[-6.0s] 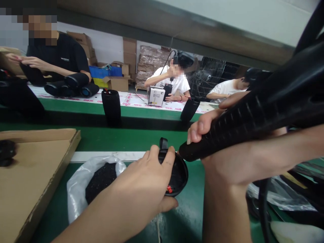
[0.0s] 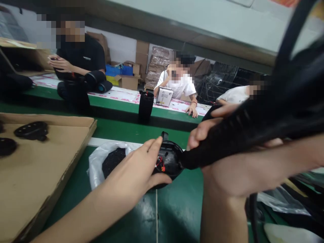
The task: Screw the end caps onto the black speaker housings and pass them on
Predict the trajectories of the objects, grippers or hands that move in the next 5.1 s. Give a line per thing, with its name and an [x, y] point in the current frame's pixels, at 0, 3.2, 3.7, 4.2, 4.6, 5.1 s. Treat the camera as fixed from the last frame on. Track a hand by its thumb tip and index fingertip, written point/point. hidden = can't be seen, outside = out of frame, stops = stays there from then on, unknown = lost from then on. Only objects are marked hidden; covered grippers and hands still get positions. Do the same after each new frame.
black electric screwdriver: [258, 125] hidden hidden [250, 119] [214, 60] [205, 69]
black speaker housing with strap: [166, 164] [171, 163] [169, 168] [170, 168] [173, 168] [173, 166]

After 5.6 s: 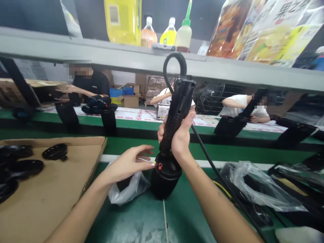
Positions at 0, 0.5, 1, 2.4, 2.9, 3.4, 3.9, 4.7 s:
black electric screwdriver: [177, 113] [216, 114] [290, 122] hidden [259, 142] [220, 128] [196, 119] [197, 114]
left hand: [152, 168]/[153, 152] [134, 172]/[129, 174] [137, 163]/[135, 166] [175, 181]/[181, 181] [175, 184]/[179, 160] [161, 162]/[171, 162] [161, 168]/[169, 165] [166, 180]/[163, 169]
right hand: [196, 110]/[164, 124] [250, 112]/[189, 120] [321, 137]/[216, 133] unknown

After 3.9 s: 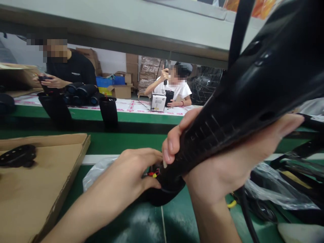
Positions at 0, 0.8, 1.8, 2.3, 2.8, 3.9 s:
black electric screwdriver: [243, 105] [217, 99] [192, 153] [191, 154] stops
black speaker housing with strap: [162, 186] [162, 185] [172, 128] [174, 115] stops
black speaker housing with strap: [109, 113] [109, 113] [109, 113] [109, 113] hidden [176, 223]
left hand: [159, 177]/[171, 173] [166, 195]/[161, 178] unknown

